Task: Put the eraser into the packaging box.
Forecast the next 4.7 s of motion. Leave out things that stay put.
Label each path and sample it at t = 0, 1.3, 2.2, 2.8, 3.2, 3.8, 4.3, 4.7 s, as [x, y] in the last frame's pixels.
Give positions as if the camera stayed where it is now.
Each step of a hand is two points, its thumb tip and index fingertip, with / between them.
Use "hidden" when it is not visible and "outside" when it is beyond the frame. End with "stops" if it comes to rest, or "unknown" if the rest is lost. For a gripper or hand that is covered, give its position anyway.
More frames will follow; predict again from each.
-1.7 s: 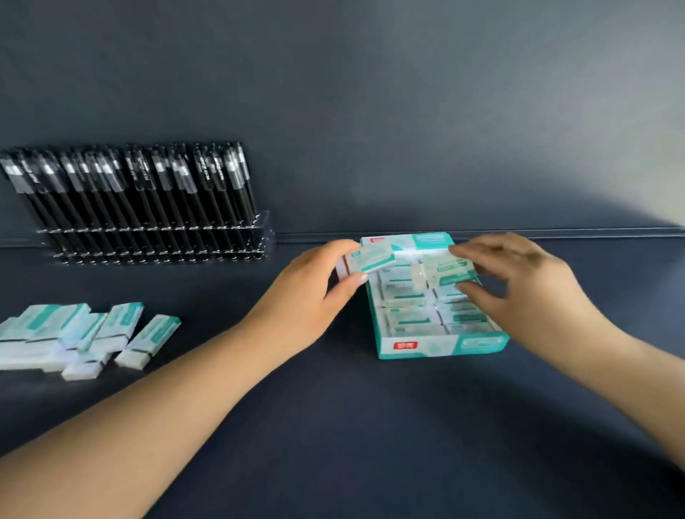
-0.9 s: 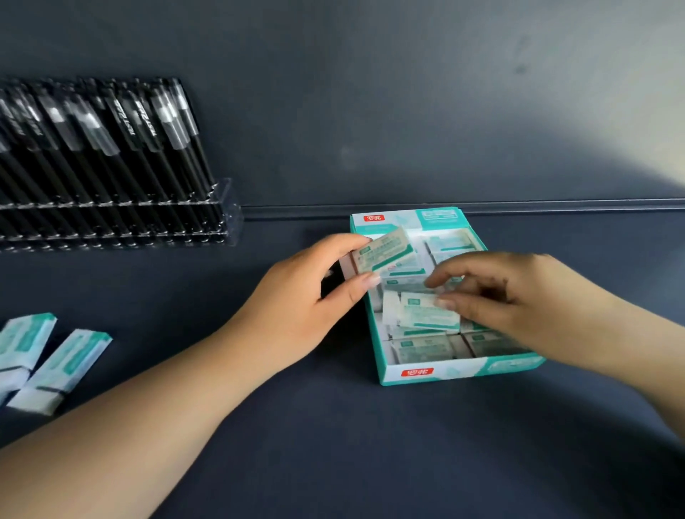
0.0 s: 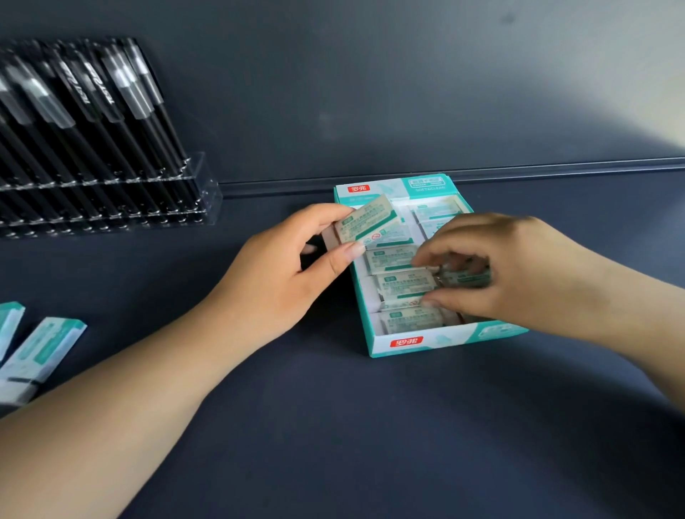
white eraser in teal sleeve: [362, 222] [476, 267] [471, 278] hidden hidden [469, 273] stops
white eraser in teal sleeve: [39, 358] [39, 358] [39, 358] [39, 358] [44, 356] [106, 390] [168, 435] [216, 383]
white eraser in teal sleeve: [7, 324] [7, 324] [7, 324] [7, 324] [7, 324] [50, 327] [109, 379] [126, 372]
left hand: [365, 245]/[369, 211] [433, 355]/[409, 240] [424, 342]/[421, 258] [34, 255]/[79, 284] outside [49, 350]/[70, 297] [86, 403]/[119, 366] [111, 401]/[134, 329]
right hand: [411, 306]/[409, 276] [500, 284]/[473, 254] [476, 274]/[450, 248] [173, 320]/[217, 322] [27, 393]/[6, 311] [116, 408]/[106, 371] [148, 467]/[191, 425] [204, 396]/[227, 357]

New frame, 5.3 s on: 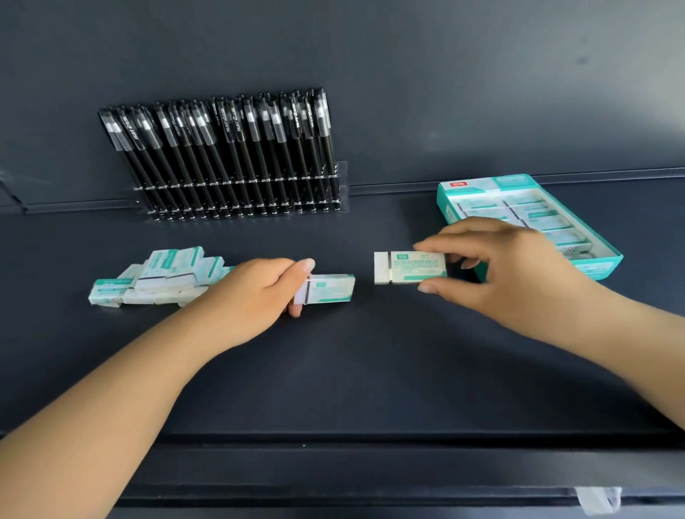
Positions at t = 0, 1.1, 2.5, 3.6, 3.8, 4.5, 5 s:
white eraser in teal sleeve: [410, 268] [561, 240] [517, 259] [531, 257] stops
white eraser in teal sleeve: [324, 289] [488, 203] [490, 210] [588, 236] [589, 239] [579, 255] [580, 253]
left hand: [309, 254]/[296, 305] [487, 219]/[487, 196] [497, 226]/[474, 203] [502, 277]/[497, 274] [504, 274]/[498, 272] [535, 265]/[536, 247] [552, 258]/[539, 242]
right hand: [416, 287]/[411, 260] [570, 249]/[558, 221] [557, 257]/[525, 258] [619, 248]/[568, 235] [609, 242]/[565, 243] [565, 253]/[568, 208] [559, 249]/[552, 212]

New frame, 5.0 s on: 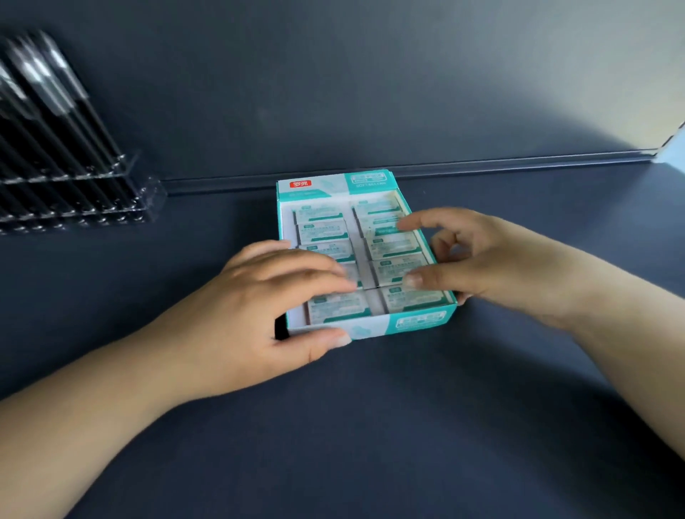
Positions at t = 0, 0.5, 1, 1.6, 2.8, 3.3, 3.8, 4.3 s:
white eraser in teal sleeve: outside outside outside outside outside [380, 214] [331, 203] [317, 210]
white eraser in teal sleeve: outside outside outside outside outside [192, 228] [267, 171] [277, 170]
left hand: [358, 321]/[364, 281] outside outside outside outside [214, 243]/[215, 201] [284, 183]/[273, 166] [293, 183]/[287, 167]
right hand: [396, 284]/[387, 234] outside outside outside outside [390, 235]/[393, 219] [341, 196]/[340, 177] [321, 214]/[314, 192]

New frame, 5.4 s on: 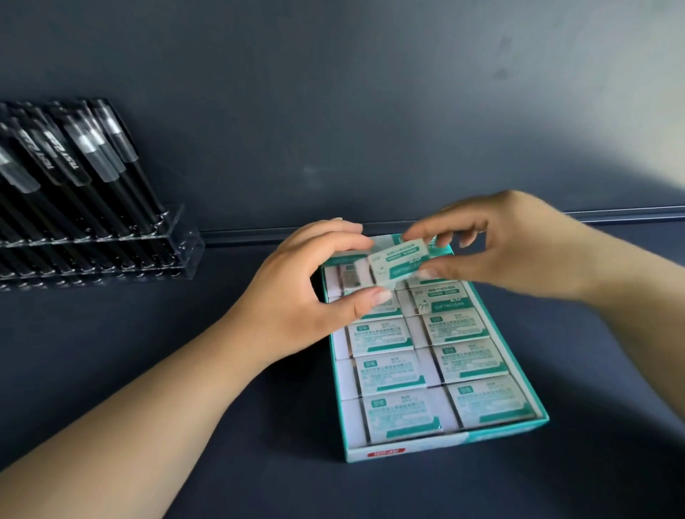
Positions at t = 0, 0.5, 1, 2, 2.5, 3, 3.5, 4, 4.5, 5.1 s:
white eraser in teal sleeve: [393, 263] [425, 268] stops
white eraser in teal sleeve: outside outside outside outside outside outside outside [251, 445] [396, 324] [374, 299]
white eraser in teal sleeve: hidden hidden hidden outside outside outside outside outside [317, 289] [330, 273]
left hand: [387, 293]/[386, 242] [365, 291]/[360, 233] [366, 289]/[356, 227] outside outside outside outside [30, 491]/[14, 450] [328, 297]/[322, 270] [345, 280]/[339, 275]
right hand: [415, 275]/[405, 266] [437, 270]/[422, 247] [432, 274]/[430, 255] outside outside outside/[11, 504] outside [285, 503]/[297, 399] [405, 310]/[380, 259] [384, 310]/[382, 295]

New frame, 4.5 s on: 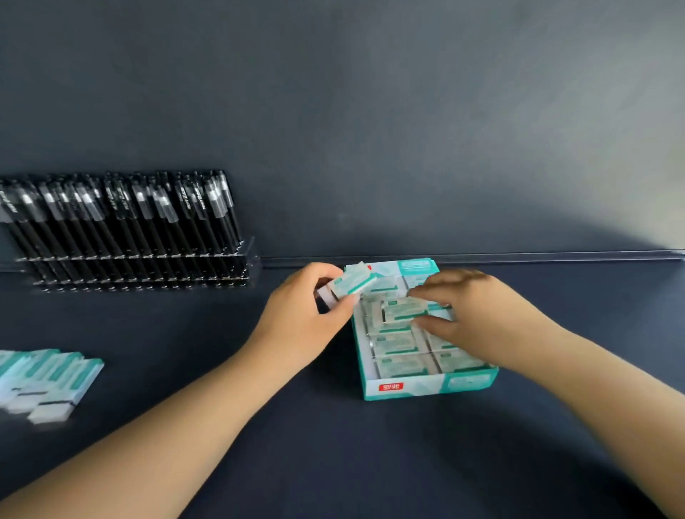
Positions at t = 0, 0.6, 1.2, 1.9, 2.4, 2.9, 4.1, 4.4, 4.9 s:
white eraser in teal sleeve: [398, 311] [384, 301] stops
white eraser in teal sleeve: [347, 285] [356, 277] [363, 277] [427, 276] [432, 294] stops
white eraser in teal sleeve: [71, 387] hidden hidden hidden hidden hidden [71, 384] [104, 394] [62, 432]
white eraser in teal sleeve: outside outside outside outside outside outside outside [5, 375] outside
left hand: [353, 292]/[350, 274] [364, 283]/[360, 279] [363, 292]/[365, 263] [392, 315]/[397, 280] [399, 343]/[402, 293] [395, 340]/[397, 285] outside [14, 400]/[46, 333] outside
right hand: [403, 302]/[388, 271] [390, 307]/[390, 303] [398, 307]/[389, 287] [434, 290]/[418, 262] [438, 307]/[435, 289] [434, 307]/[433, 287] [21, 423]/[68, 338] [42, 419]/[109, 361] [62, 449]/[48, 431]

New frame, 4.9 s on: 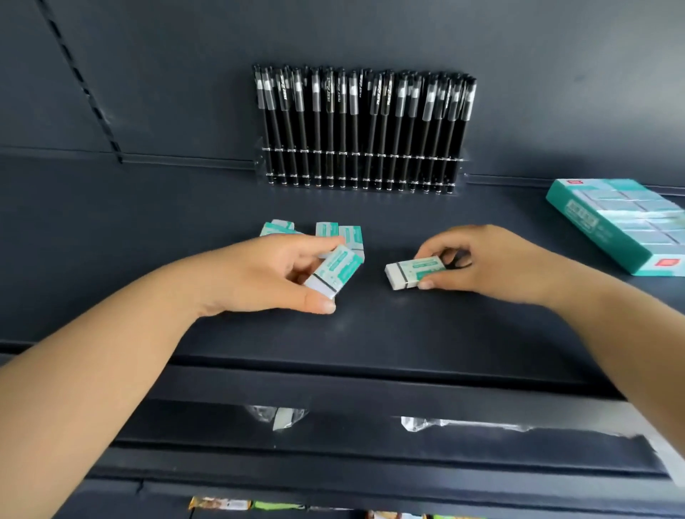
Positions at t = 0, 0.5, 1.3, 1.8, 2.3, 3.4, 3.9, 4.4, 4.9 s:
white eraser in teal sleeve: [414, 272] [424, 284] outside [623, 222] [611, 223] hidden [629, 218] stops
white eraser in teal sleeve: [334, 272] [335, 300] [634, 166] [609, 178] [620, 174] [657, 212] [678, 220] [671, 219] [666, 219]
left hand: [336, 314]/[361, 248] [355, 323]/[348, 282] [629, 175]/[643, 163] [617, 182]/[603, 182] [617, 184]/[615, 179] outside/[666, 190] [648, 235]/[630, 193] [625, 237]/[651, 204] [612, 231]/[648, 196]
right hand: [411, 286]/[409, 268] [418, 297]/[416, 276] outside [639, 217]/[618, 204] [633, 227]/[617, 204] [658, 227]/[642, 204] [681, 229]/outside [670, 230]/[679, 206] [663, 225]/[671, 205]

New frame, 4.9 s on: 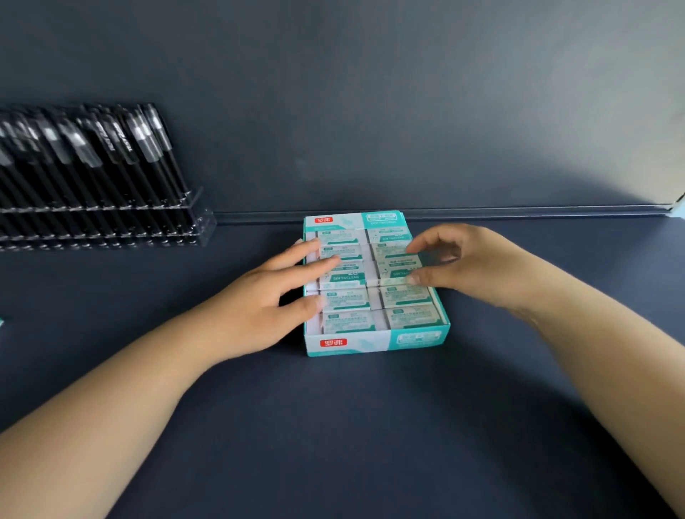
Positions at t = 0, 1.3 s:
left hand: [328, 291]/[345, 251] outside
right hand: [399, 275]/[400, 252] outside

